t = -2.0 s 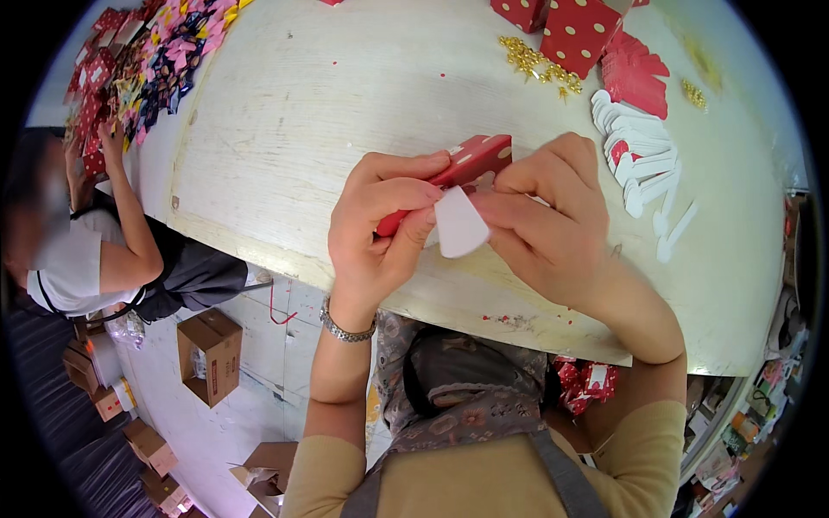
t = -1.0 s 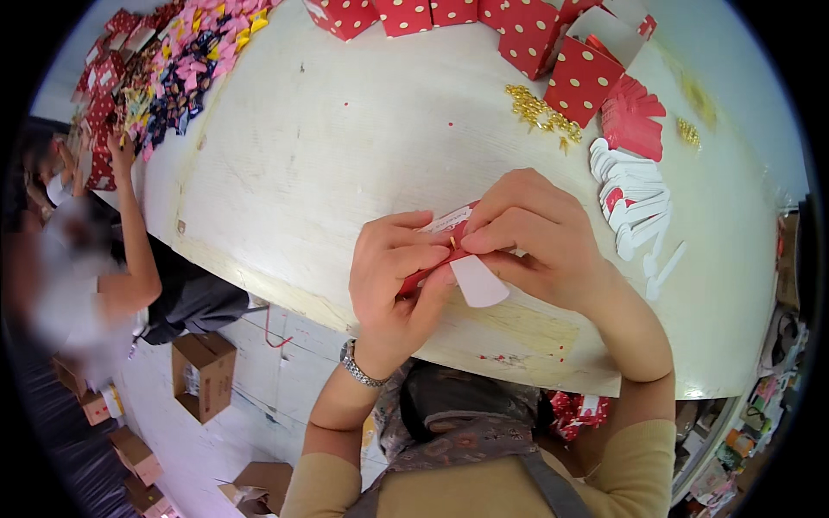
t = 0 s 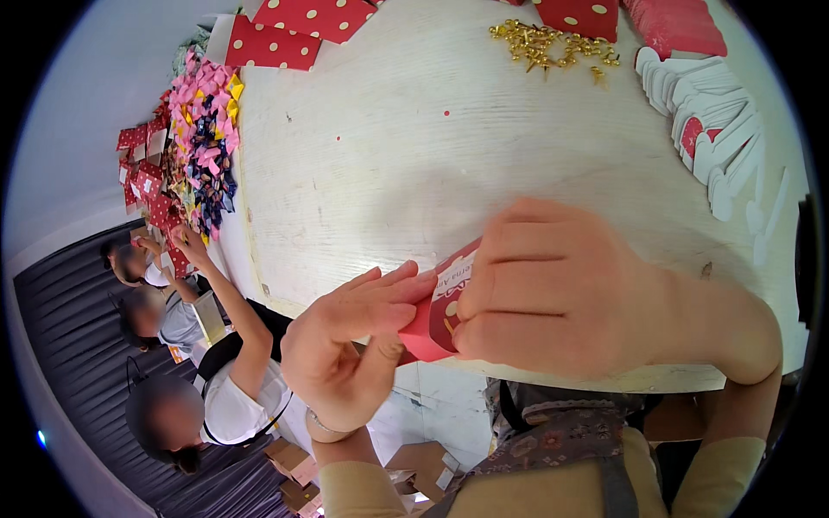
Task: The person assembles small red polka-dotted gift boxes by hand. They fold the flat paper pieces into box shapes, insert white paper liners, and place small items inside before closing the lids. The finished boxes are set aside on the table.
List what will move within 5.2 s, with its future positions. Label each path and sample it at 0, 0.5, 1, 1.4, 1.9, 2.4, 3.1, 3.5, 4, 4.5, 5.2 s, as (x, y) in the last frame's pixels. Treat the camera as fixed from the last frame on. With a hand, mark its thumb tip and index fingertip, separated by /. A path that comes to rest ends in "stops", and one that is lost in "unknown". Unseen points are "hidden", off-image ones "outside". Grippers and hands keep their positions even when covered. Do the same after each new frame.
red polka-dot gift box: (453, 295) (459, 284) (465, 281) (473, 283) (473, 283) (478, 309) (516, 348) (522, 357) (531, 350) (672, 497) hidden
red polka-dot gift box: (579, 13) (579, 13) (579, 13) (579, 13) (579, 13) (579, 13) (579, 13) (579, 13) (579, 13) (579, 13) (491, 258)
red and white paper strip: (421, 334) (414, 345) (425, 345) (449, 356) (450, 354) (459, 348) (495, 333) (508, 333) (523, 332) hidden hidden
gold split pin: (449, 326) (447, 326) (455, 326) (460, 318) (464, 319) hidden hidden hidden hidden hidden hidden
left hand: (415, 314)/(405, 305) (410, 346)/(397, 331) (418, 345)/(419, 337) (455, 332)/(447, 330) (467, 332)/(455, 294) (467, 326)/(451, 317) (492, 330)/(479, 324) (505, 334)/(490, 333) (510, 338)/(501, 334) (502, 357)/(486, 330) (469, 359)/(383, 265)
right hand: (478, 347)/(482, 332) (487, 349)/(478, 334) (490, 344)/(481, 328) (491, 335)/(480, 325) (486, 330)/(479, 324) (489, 339)/(458, 327) (510, 362)/(478, 344) (522, 351)/(496, 349) (527, 352)/(537, 341) (702, 381)/(715, 335) (569, 332)/(563, 318)

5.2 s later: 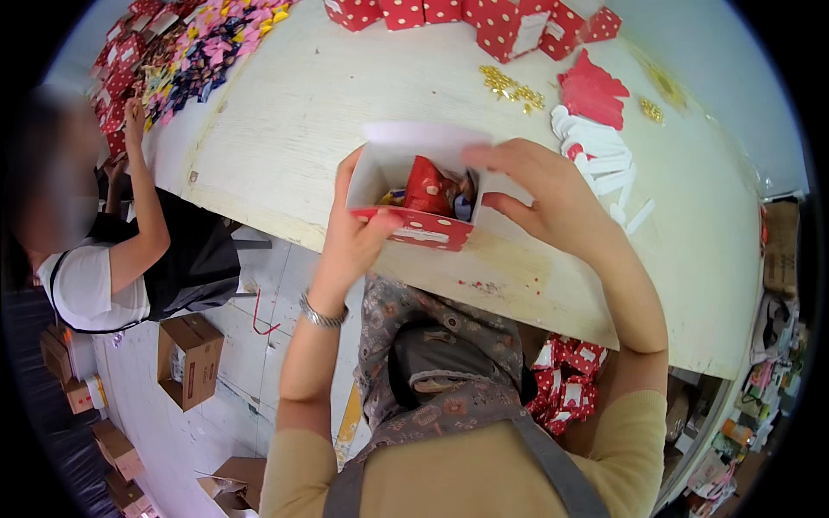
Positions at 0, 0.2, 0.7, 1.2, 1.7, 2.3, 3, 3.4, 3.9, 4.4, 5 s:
red polka-dot gift box: (417, 197) (422, 190) (439, 208) (433, 186) (433, 202) (441, 215) (467, 141) (435, 142) (409, 163) (426, 165) (419, 170)
red and white paper strip: (640, 216) (640, 216) (640, 216) (640, 216) (640, 216) (640, 216) (640, 216) (639, 220) (637, 226) (539, 147) (398, 121)
left hand: (413, 214)/(363, 144) (404, 226)/(353, 166) (398, 178)/(401, 186) (398, 137)/(393, 121) (401, 148)/(399, 129) (413, 160)/(418, 170) (440, 161)/(416, 135) (413, 149)/(406, 136) (399, 151)/(388, 135) (415, 148)/(409, 135) (415, 154)/(406, 142)
right hand: (489, 207)/(494, 175) (460, 243)/(485, 185) (468, 189)/(474, 169) (468, 133)/(469, 131) (458, 146)/(451, 149) (475, 169)/(460, 175) (467, 155)/(468, 131) (454, 221)/(429, 200) (607, 260)/(630, 241) (582, 198)/(566, 185) (446, 153)/(453, 150)

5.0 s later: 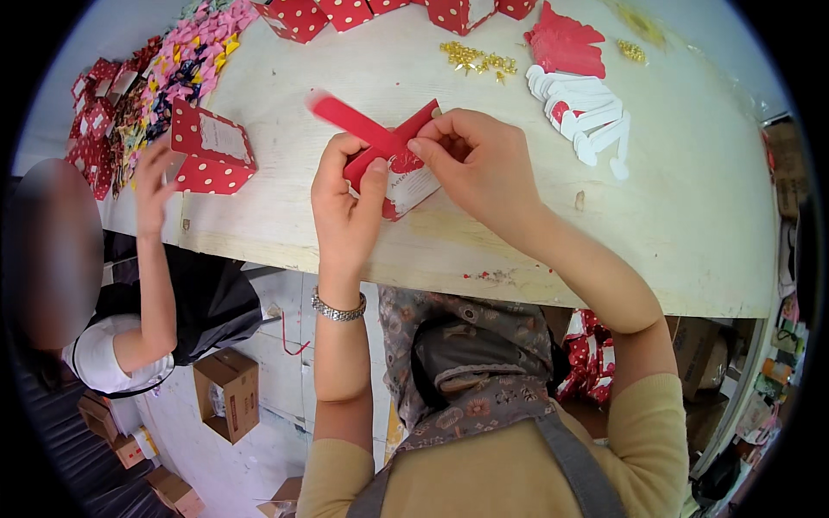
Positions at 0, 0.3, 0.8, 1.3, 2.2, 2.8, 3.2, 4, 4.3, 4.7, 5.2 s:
red polka-dot gift box: (402, 168) (414, 163) (409, 162) (409, 164) (425, 179) (385, 191) (374, 191) (385, 199) (383, 206) (386, 202) (402, 206)
red and white paper strip: (360, 127) (354, 137) (350, 134) (377, 142) (401, 147) (376, 204) (372, 166) (380, 203) (383, 209) (384, 196) (396, 194)
gold split pin: hidden hidden (507, 68) (405, 155) (401, 160) (398, 162) (394, 168) (394, 174) (394, 175) hidden hidden
left hand: (387, 156)/(375, 147) (390, 161)/(369, 154) (395, 163)/(372, 149) (399, 166)/(389, 146) (413, 182)/(395, 160) (362, 184)/(357, 190) (353, 169)/(360, 145) (382, 203)/(365, 183) (375, 210)/(387, 174) (393, 195)/(386, 176) (407, 197)/(393, 184)
right hand: (419, 148)/(427, 143) (474, 99)/(476, 93) (508, 77)/(507, 72) (427, 166)/(415, 161) (445, 167)/(419, 160) (414, 178)/(420, 158) (410, 177)/(416, 165) (421, 188)/(413, 175) (416, 184)/(410, 175) (420, 187)/(402, 158) (427, 189)/(424, 175)

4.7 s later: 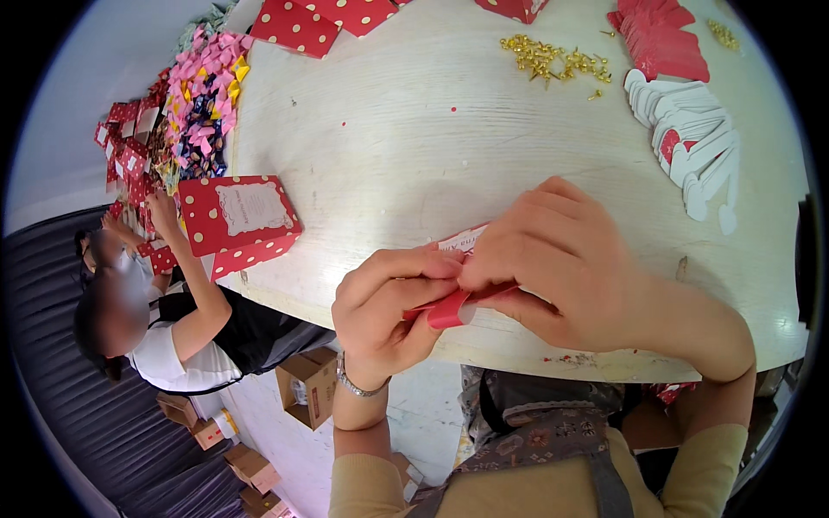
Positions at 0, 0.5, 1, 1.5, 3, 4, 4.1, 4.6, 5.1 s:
red polka-dot gift box: (456, 272) (475, 285) (496, 297) (660, 472) hidden hidden hidden hidden hidden
red polka-dot gift box: (240, 223) (240, 223) (240, 223) (240, 223) (517, 221) (528, 271) (534, 272) (514, 238) (446, 223)
red and white paper strip: (449, 311) (464, 309) (478, 282) hidden hidden hidden hidden hidden hidden
left hand: (462, 299)/(450, 281) (479, 300)/(460, 287) (483, 289)/(467, 283) (248, 264)/(201, 269) (448, 248)/(454, 222) (450, 303)/(476, 287) (443, 288)/(476, 274) (454, 269)/(456, 254) (428, 274)/(417, 255)
right hand: (494, 296)/(469, 277) (503, 307)/(498, 295) (500, 293)/(511, 288) (680, 426)/(673, 396) (548, 224)/(563, 219) (562, 260)/(549, 281) (568, 273)/(554, 293) (528, 267)/(529, 253) (537, 357)/(528, 327)

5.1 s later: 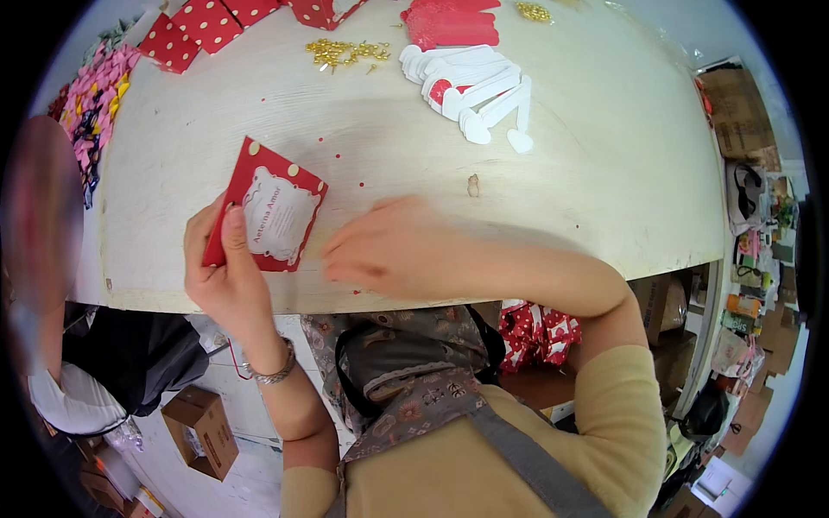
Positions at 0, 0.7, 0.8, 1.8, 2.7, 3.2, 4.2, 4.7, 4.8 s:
red polka-dot gift box: (272, 210) (291, 194) (295, 191) (297, 202) (299, 197) (299, 206) (289, 201) (271, 226) (263, 233)
red and white paper strip: (523, 114) (528, 261) (523, 265) (212, 153) (222, 150) (242, 154) (232, 252) (208, 222) (186, 187)
gold split pin: hidden hidden hidden hidden (362, 133) (259, 200) (258, 199) (250, 219) (250, 216)
left hand: (233, 210)/(227, 199) (242, 199)/(233, 183) (244, 194)/(237, 183) (252, 198)/(236, 183) (247, 194)/(223, 176) (251, 198)/(232, 181) (275, 221)/(248, 212) (238, 231)/(227, 216) (221, 224)/(220, 180)
right hand: (355, 297)/(336, 264) (543, 299)/(552, 283) (549, 296)/(549, 284) (275, 182)/(268, 167) (378, 142)/(366, 132) (279, 198)/(269, 190) (290, 200)/(267, 181) (268, 220)/(264, 196) (269, 220)/(268, 199)

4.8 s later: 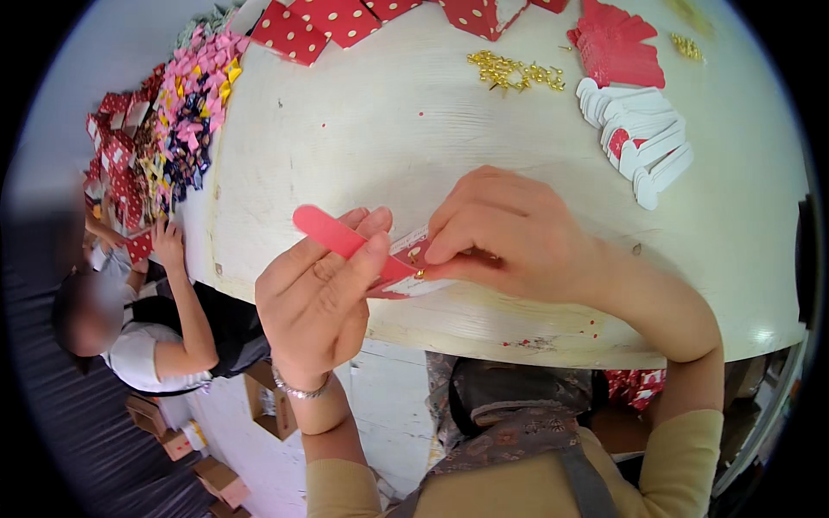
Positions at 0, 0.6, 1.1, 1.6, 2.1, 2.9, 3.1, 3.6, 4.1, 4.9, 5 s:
red polka-dot gift box: (412, 263) (404, 252) (411, 243) (409, 242) (410, 250) (423, 255) (426, 270) (443, 293) (471, 310) hidden hidden
red polka-dot gift box: hidden hidden hidden (221, 229) (221, 229) (221, 229) (221, 229) (221, 229) (221, 229) (442, 206) (450, 192)
red and white paper strip: (347, 241) (372, 277) (378, 274) (380, 287) (403, 306) (413, 298) (409, 276) (421, 265) (469, 277) hidden hidden
gold split pin: (420, 272) (403, 268) (413, 262) (413, 265) (413, 267) (423, 263) (425, 262) (439, 271) hidden hidden hidden
left hand: (382, 272)/(391, 236) (353, 267)/(364, 249) (371, 270)/(371, 253) (376, 281)/(386, 269) (417, 285)/(400, 271) (418, 281)/(411, 277) (419, 266)/(396, 256) (428, 272)/(400, 249) (466, 307)/(442, 276) (416, 264)/(317, 230) (429, 257)/(341, 213)
right hand: (438, 276)/(445, 260) (421, 287)/(432, 276) (431, 278)/(438, 266) (433, 278)/(437, 265) (439, 287)/(442, 276) (451, 281)/(444, 275) (443, 269)/(449, 263) (444, 274)/(443, 246) (485, 292)/(475, 267) (475, 248)/(497, 204) (480, 245)/(496, 198)

